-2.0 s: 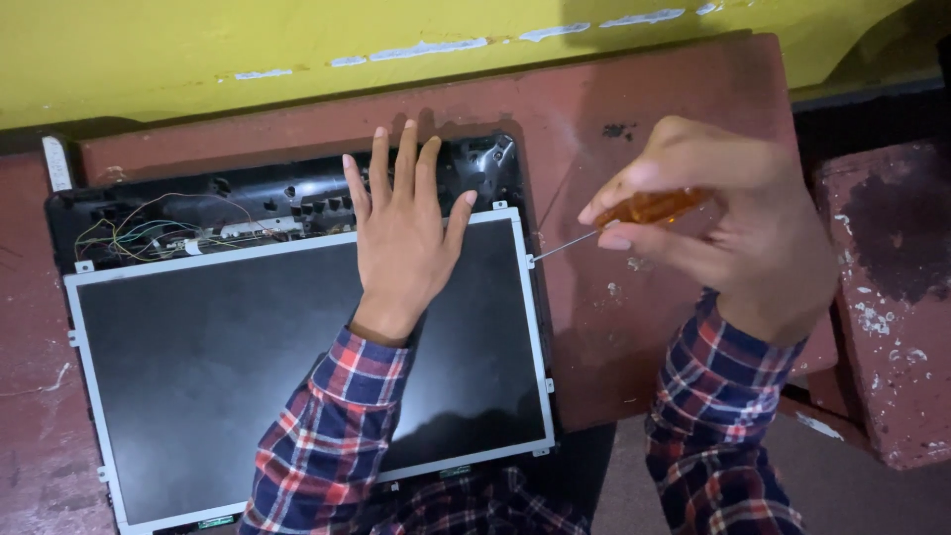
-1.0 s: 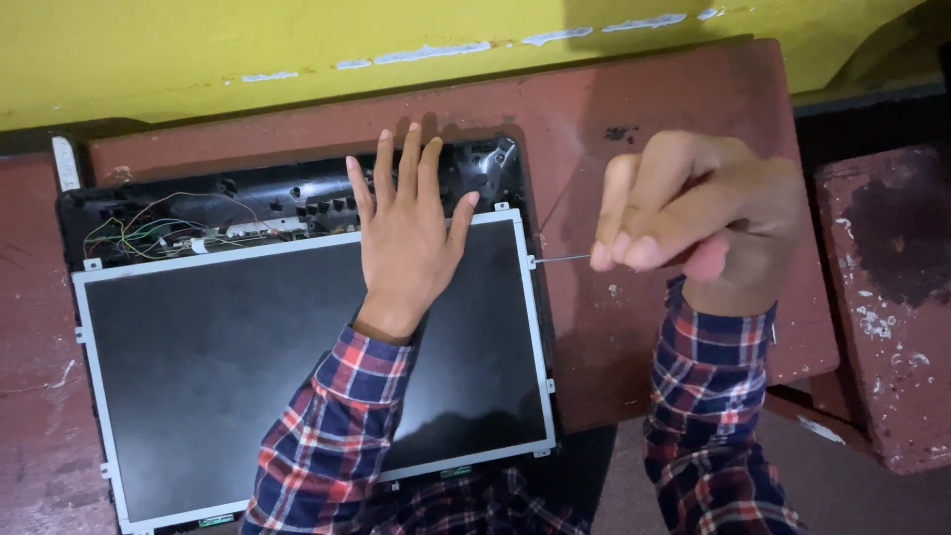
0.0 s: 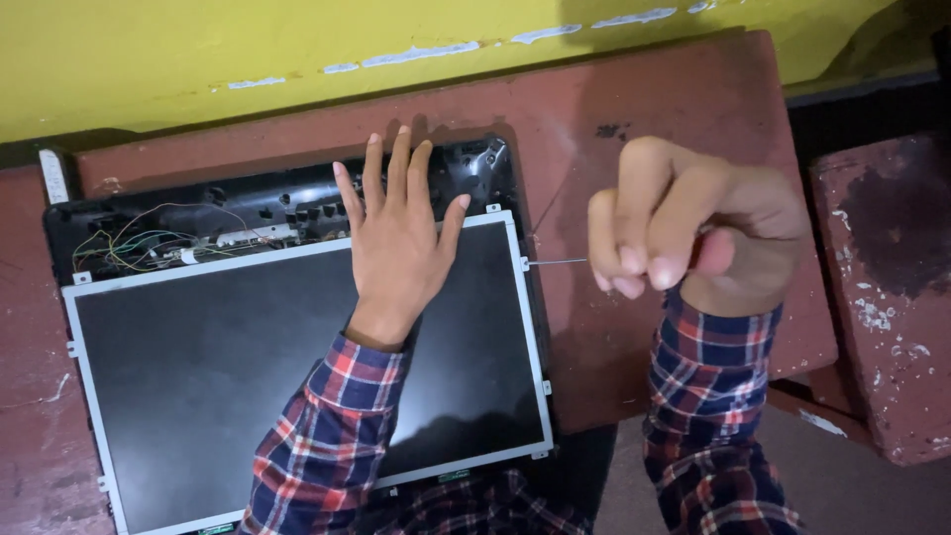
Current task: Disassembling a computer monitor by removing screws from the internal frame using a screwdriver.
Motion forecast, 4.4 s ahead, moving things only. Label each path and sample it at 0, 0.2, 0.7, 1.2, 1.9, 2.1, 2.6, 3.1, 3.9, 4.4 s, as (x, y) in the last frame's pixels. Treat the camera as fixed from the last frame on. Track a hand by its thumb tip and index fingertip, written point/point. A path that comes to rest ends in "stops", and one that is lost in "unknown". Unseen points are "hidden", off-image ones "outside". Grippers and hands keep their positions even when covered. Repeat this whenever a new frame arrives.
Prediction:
orange-handled screwdriver: (612, 259) (605, 268) (621, 247) (604, 224) (630, 245) (629, 242) (637, 250) (619, 232) (620, 237) (612, 258)
right hand: (709, 255)/(657, 280) (684, 269)/(614, 312) (684, 266)/(637, 222) (682, 223)/(659, 245) (670, 243)/(651, 231) (673, 253)/(674, 227) (688, 251)/(618, 241) (681, 206)/(627, 238) (651, 208)/(600, 218) (636, 236)/(547, 219)

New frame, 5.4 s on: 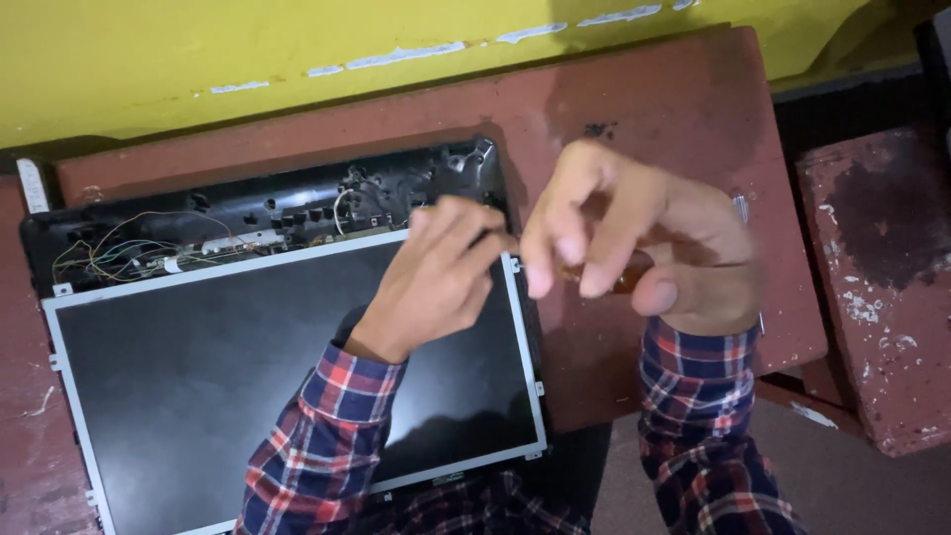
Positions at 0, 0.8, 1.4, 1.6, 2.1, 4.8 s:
orange-handled screwdriver: (609, 275) (612, 238) (621, 230) (619, 286) (646, 243) hidden
left hand: (477, 262)/(503, 247) (512, 266)/(511, 261) (513, 257)/(504, 263) (515, 257)/(507, 263) (514, 258)/(504, 266) (598, 129)/(594, 132)
right hand: (632, 295)/(596, 289) (652, 204)/(554, 225) (734, 207)/(613, 210) (638, 312)/(599, 291) (767, 232)/(628, 235) unknown

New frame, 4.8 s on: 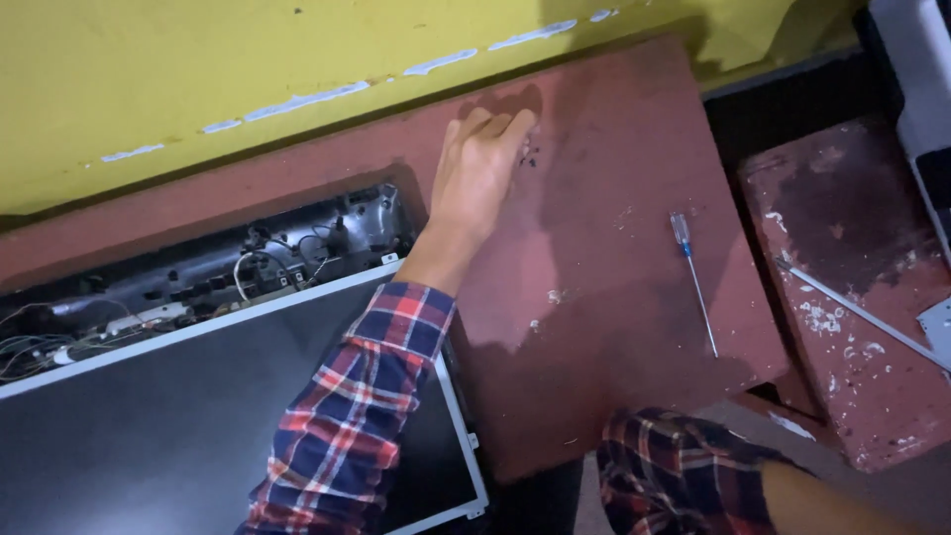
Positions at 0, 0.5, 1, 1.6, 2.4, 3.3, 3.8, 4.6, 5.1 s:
orange-handled screwdriver: hidden hidden (846, 333) (527, 201) (439, 215) (305, 338) (331, 340) (324, 354) (293, 348)
left hand: (527, 143)/(521, 147) (532, 148)/(526, 159) (502, 129)/(519, 128) (344, 272)/(367, 218) (359, 275)/(409, 271) (342, 291)/(386, 254) (343, 288)/(382, 244) (343, 286)/(374, 242) (341, 286)/(374, 244)

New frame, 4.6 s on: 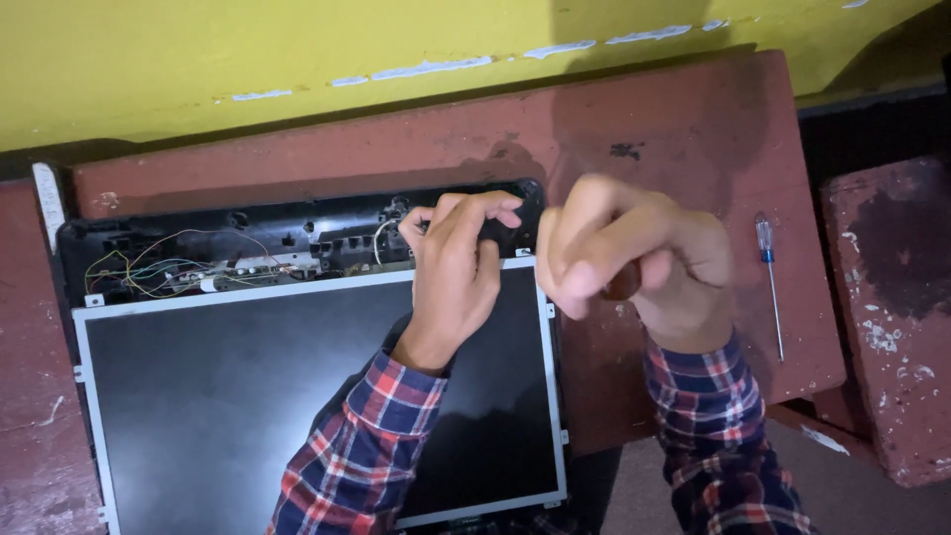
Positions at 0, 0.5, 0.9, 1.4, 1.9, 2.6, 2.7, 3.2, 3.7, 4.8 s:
orange-handled screwdriver: (615, 278) (618, 264) (641, 247) (625, 231) (618, 267) (610, 251) (611, 241) (625, 259) (633, 283) (642, 254)
right hand: (648, 266)/(565, 298) (645, 270)/(607, 254) (670, 284)/(667, 224) (702, 234)/(613, 208) (657, 268)/(588, 258) (680, 267)/(642, 264) (664, 221)/(661, 259) (688, 267)/(661, 251) (683, 335)/(641, 275) (700, 230)/(611, 250)

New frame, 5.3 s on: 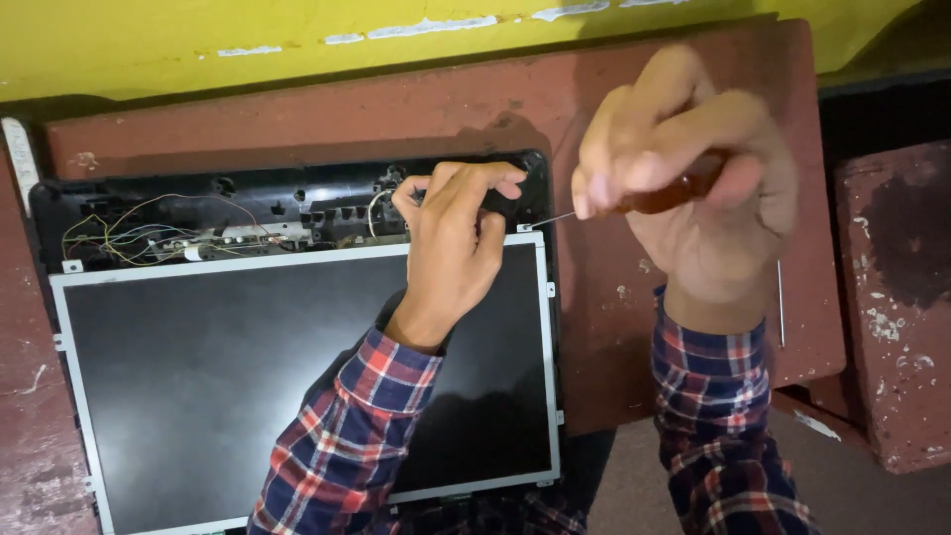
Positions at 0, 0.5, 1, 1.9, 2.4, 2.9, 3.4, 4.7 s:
orange-handled screwdriver: (654, 195) (647, 201) (667, 216) (649, 220) (640, 245) (639, 235) (666, 221) (645, 214)
left hand: (478, 218)/(522, 184) (475, 219)/(521, 185) (474, 218)/(520, 183) (476, 218)/(519, 187) (475, 220)/(518, 190) (499, 228)/(522, 216) (514, 231)/(527, 226) (518, 219)/(515, 216)
right hand: (733, 181)/(639, 182) (711, 215)/(638, 180) (722, 243)/(700, 194) (712, 190)/(613, 172) (680, 256)/(589, 255) (684, 259)/(624, 225) (678, 255)/(678, 198) (718, 220)/(628, 229)

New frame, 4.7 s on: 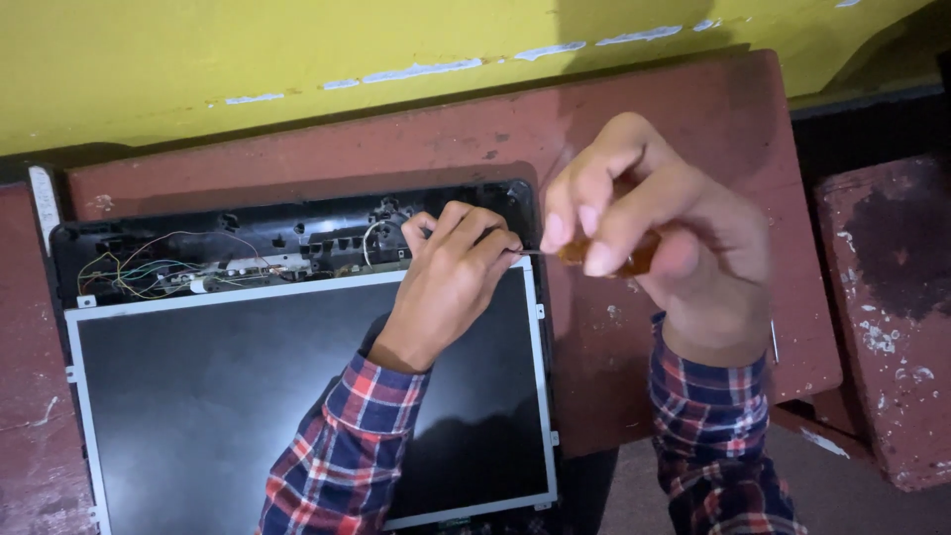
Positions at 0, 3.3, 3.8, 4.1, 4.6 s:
orange-handled screwdriver: (609, 253) (885, 455) (465, 284) (542, 433) (582, 400)
left hand: (512, 250)/(509, 248) (471, 464)/(471, 454) outside outside outside
right hand: (670, 258)/(598, 265) (883, 435)/outside (392, 300)/(416, 243) (471, 448)/(518, 421) (523, 400)/(557, 344)

